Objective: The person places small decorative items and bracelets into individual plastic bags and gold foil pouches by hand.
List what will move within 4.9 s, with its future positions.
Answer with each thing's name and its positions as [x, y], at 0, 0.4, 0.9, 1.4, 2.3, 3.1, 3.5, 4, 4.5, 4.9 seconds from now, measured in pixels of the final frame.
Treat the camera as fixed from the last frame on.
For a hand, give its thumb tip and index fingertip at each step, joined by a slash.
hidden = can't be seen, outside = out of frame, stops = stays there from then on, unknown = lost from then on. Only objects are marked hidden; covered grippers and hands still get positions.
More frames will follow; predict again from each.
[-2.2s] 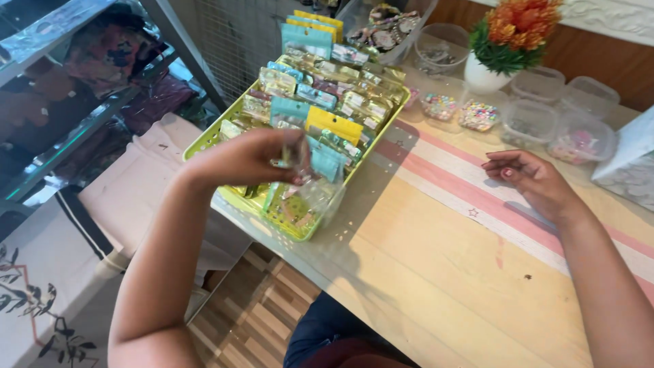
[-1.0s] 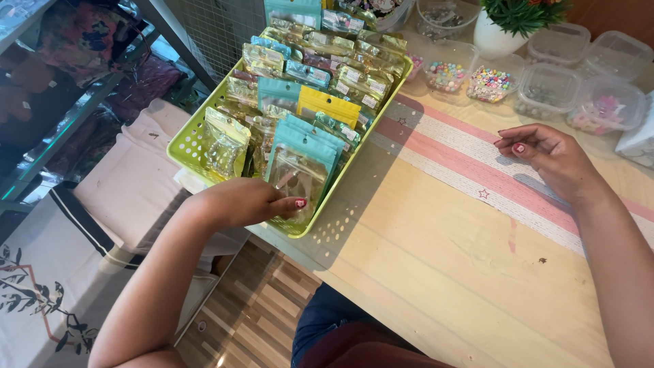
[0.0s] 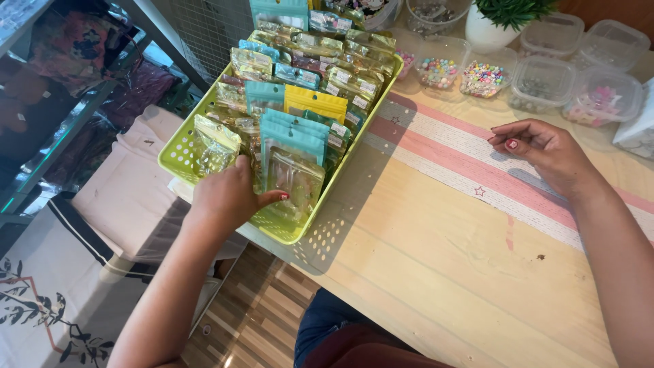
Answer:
left hand: [283, 197]/[240, 174] [289, 199]/[251, 161] [283, 189]/[256, 171] [335, 119]/[323, 92] [545, 158]/[528, 152] [541, 158]/[529, 153] [540, 157]/[528, 153] [544, 157]/[532, 152] [542, 154]/[530, 150] [558, 147]/[555, 130]
right hand: [509, 143]/[498, 133] [508, 144]/[497, 134] [506, 142]/[495, 133] [496, 139]/[488, 127] outside outside outside outside outside outside

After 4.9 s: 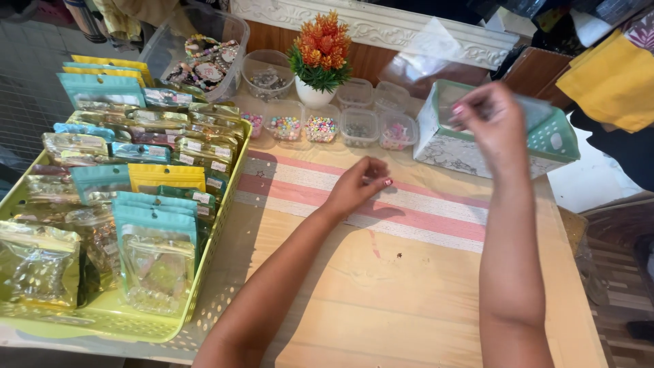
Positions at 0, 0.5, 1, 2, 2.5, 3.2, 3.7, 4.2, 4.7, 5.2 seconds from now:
clear plastic bag: [429, 66] [369, 140] [371, 154] [384, 173] [386, 187] [383, 173] [370, 174] [381, 179] [376, 180] [371, 180]
left hand: [388, 181]/[383, 169] [356, 151]/[350, 138] [372, 161]/[363, 149] [378, 177]/[377, 137] [401, 203]/[392, 148] [380, 163]/[372, 136] [340, 134]/[334, 112] [251, 47]/[236, 33] [214, 65]/[205, 54] [192, 35]/[192, 37]
right hand: [459, 106]/[464, 99] [382, 158]/[387, 128] [383, 155]/[387, 154] [385, 176]/[375, 161] [403, 188]/[383, 175] [394, 156]/[396, 122] [385, 148]/[385, 145] [384, 156]/[381, 152] [381, 162]/[379, 159] [382, 164]/[378, 161]

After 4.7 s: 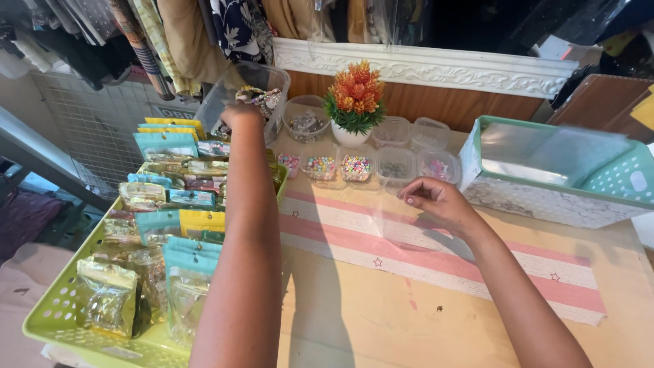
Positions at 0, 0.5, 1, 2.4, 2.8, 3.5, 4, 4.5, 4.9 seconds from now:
clear plastic bag: [403, 217] [397, 217] [397, 220] [401, 193] [366, 165] [379, 171] [393, 194] [413, 225] [422, 248]
pastel bead bracelet with round tag: hidden hidden [259, 70] [407, 212] [384, 215] [401, 223] [448, 204] [470, 199] [459, 226]
left hand: [255, 112]/[248, 103] [236, 89]/[237, 90] [254, 44]/[250, 43] [415, 222]/[389, 144] [385, 182]/[361, 139] [391, 205]/[376, 146] [394, 229]/[390, 165] [413, 250]/[418, 183] [419, 262]/[444, 224]
right hand: [408, 199]/[405, 195] [408, 201]/[405, 197] [409, 200]/[404, 195] [418, 184]/[417, 181] [407, 202]/[397, 191] [419, 207]/[418, 204] [472, 182]/[471, 181] [505, 172]/[512, 170] [489, 194]/[489, 190]

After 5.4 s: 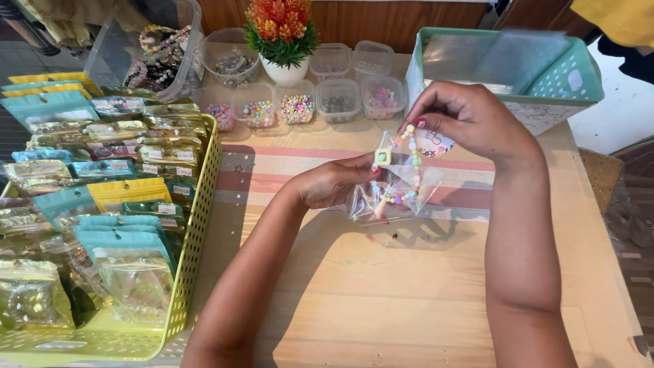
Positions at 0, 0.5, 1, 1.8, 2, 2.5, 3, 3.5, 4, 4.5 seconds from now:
clear plastic bag: [393, 187] [395, 171] [400, 165] [386, 160] [386, 160] [386, 161] [387, 162] [384, 171] [382, 167] [380, 164]
pastel bead bracelet with round tag: [405, 166] [402, 158] [405, 150] [387, 163] [388, 164] [387, 165] [388, 170] [384, 179] [382, 175] [379, 174]
left hand: [375, 178]/[400, 159] [376, 150]/[396, 151] [374, 144]/[399, 138] [364, 135]/[384, 134] [365, 134]/[384, 133] [368, 133]/[391, 135] [364, 132]/[388, 134] [366, 133]/[386, 141] [360, 129]/[387, 139] [386, 157]/[392, 132]
right hand: [419, 123]/[415, 119] [426, 137]/[415, 111] [420, 111]/[419, 93] [403, 119]/[401, 126] [399, 140]/[402, 125] [400, 145]/[389, 120] [392, 144]/[387, 125] [392, 161]/[381, 135] [395, 152]/[382, 130] [385, 140]/[377, 117]

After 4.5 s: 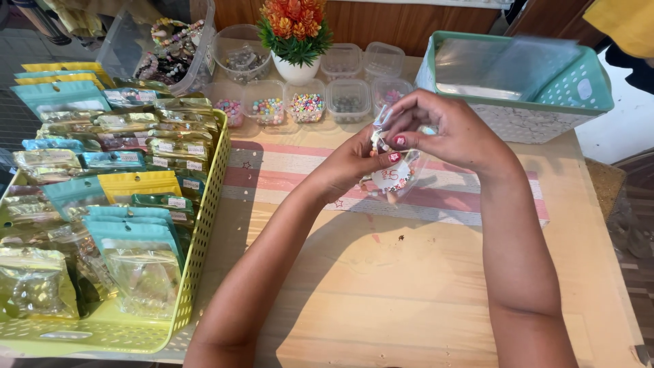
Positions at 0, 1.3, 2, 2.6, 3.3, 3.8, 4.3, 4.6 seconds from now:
clear plastic bag: [391, 164] [375, 132] [381, 109] [24, 328] [7, 354] [103, 355] [129, 330] [126, 332]
pastel bead bracelet with round tag: [389, 174] [374, 142] [376, 124] [34, 330] [17, 358] [108, 361] [133, 335] [129, 339]
left hand: [397, 157]/[403, 132] [362, 119]/[372, 108] [372, 91]/[368, 76] [81, 219]/[99, 193] [47, 299]/[54, 292] [138, 300]/[147, 290] [153, 306]/[123, 279] [104, 279]/[94, 280]
right hand: [398, 139]/[391, 116] [398, 108]/[407, 97] [423, 82]/[418, 81] [354, 159]/[347, 160] [359, 155]/[352, 155] stops

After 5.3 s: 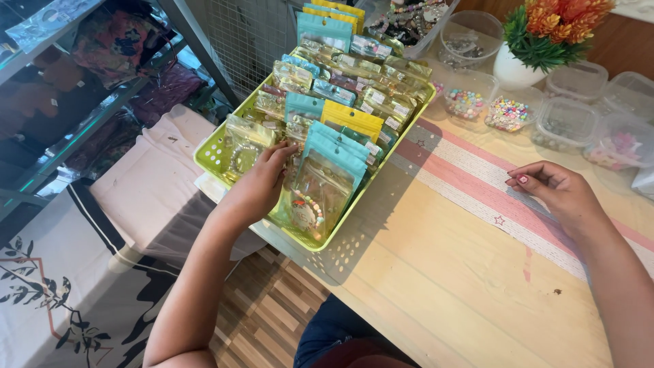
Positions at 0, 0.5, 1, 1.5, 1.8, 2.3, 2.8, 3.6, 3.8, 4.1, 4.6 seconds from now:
clear plastic bag: hidden hidden hidden hidden hidden hidden hidden outside outside outside [544, 192]
left hand: [286, 172]/[293, 146] [296, 187]/[294, 168] [327, 125]/[319, 123] [564, 147]/[553, 143] [544, 173]/[537, 182] [549, 190]/[542, 191] [543, 197]/[542, 190] [546, 197]/[543, 192] [546, 196]/[543, 191] [546, 188]/[543, 190] [549, 197]/[581, 179]
right hand: [522, 180]/[514, 176] [519, 179]/[512, 177] [494, 176]/[487, 173] [556, 161]/[552, 155] outside outside outside outside outside outside [574, 172]/[571, 164]

